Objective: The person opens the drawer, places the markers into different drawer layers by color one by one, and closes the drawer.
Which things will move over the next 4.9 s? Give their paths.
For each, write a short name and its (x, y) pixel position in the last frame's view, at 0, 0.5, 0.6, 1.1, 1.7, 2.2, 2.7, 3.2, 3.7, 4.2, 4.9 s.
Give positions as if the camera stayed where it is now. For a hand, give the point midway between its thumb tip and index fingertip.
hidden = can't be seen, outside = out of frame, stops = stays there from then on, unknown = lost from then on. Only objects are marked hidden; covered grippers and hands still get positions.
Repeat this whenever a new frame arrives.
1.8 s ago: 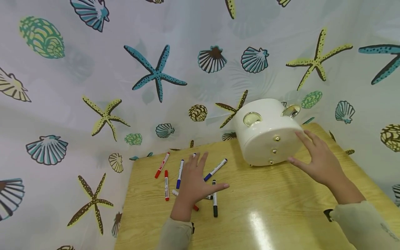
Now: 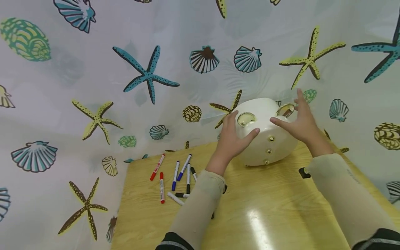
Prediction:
white drawer organizer with gold ears: (264, 132) (264, 132) (264, 132) (264, 132) (263, 130) (263, 130) (262, 134) (262, 136) (262, 137) (262, 139) (261, 142)
white top drawer with gold knob: (271, 138) (271, 138) (271, 138) (271, 138) (269, 137) (268, 138) (267, 141) (267, 145) (268, 146) (268, 148) (267, 153)
right hand: (283, 106) (273, 106) (273, 105) (273, 105) (272, 109) (271, 112) (268, 116) (269, 121) (269, 121) (270, 123) (270, 127)

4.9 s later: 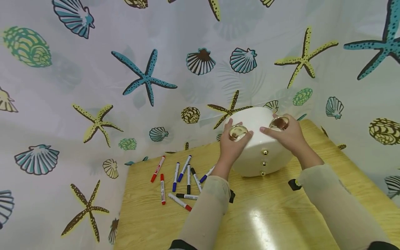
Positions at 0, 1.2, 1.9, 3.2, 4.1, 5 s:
white drawer organizer with gold ears: (258, 141) (258, 149) (258, 151) (260, 156) stops
white top drawer with gold knob: (264, 151) (265, 161) (265, 164) (266, 169) stops
left hand: (241, 125) (244, 134) (246, 140) (246, 143) (237, 141) (262, 171)
right hand: (267, 125) (267, 133) (267, 135) stops

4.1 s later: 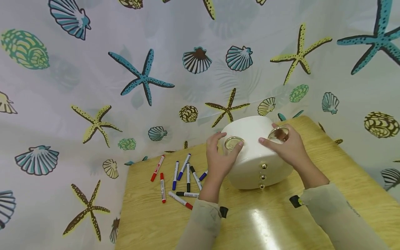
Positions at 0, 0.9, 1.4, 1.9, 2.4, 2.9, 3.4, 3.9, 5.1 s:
white top drawer with gold knob: (264, 165) (264, 165) (264, 165) (264, 165) (263, 165) (263, 165) (263, 168) (265, 172) (266, 173)
left hand: (234, 138) (259, 167) (264, 168) (268, 166) (271, 164) (272, 165) (275, 171) (278, 180) (278, 184)

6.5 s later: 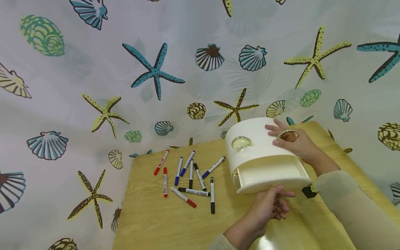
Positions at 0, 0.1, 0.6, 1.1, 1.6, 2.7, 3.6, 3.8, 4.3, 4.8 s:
left hand: (285, 188) (285, 189) (286, 192) (274, 210) (245, 208) (216, 186) (216, 192) (216, 193) (216, 193) (215, 188)

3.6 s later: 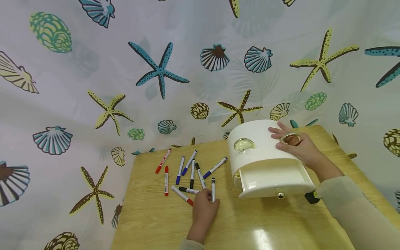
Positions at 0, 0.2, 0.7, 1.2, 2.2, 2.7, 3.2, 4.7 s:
black-capped white marker: (213, 194) (214, 194) (215, 194) (215, 188) (218, 170) (224, 166) (233, 165) (276, 180)
left hand: (217, 193) (217, 194) (217, 194) (216, 189) (219, 173) (223, 170) (231, 170) (259, 172)

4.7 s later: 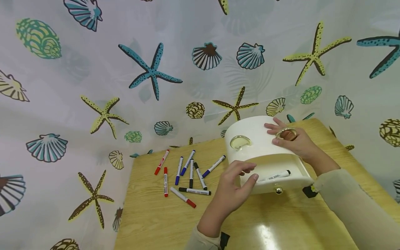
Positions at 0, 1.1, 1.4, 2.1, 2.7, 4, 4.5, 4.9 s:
left hand: (255, 170) (240, 173) (238, 174) (234, 178) (231, 179) (212, 186) (204, 189) (203, 189)

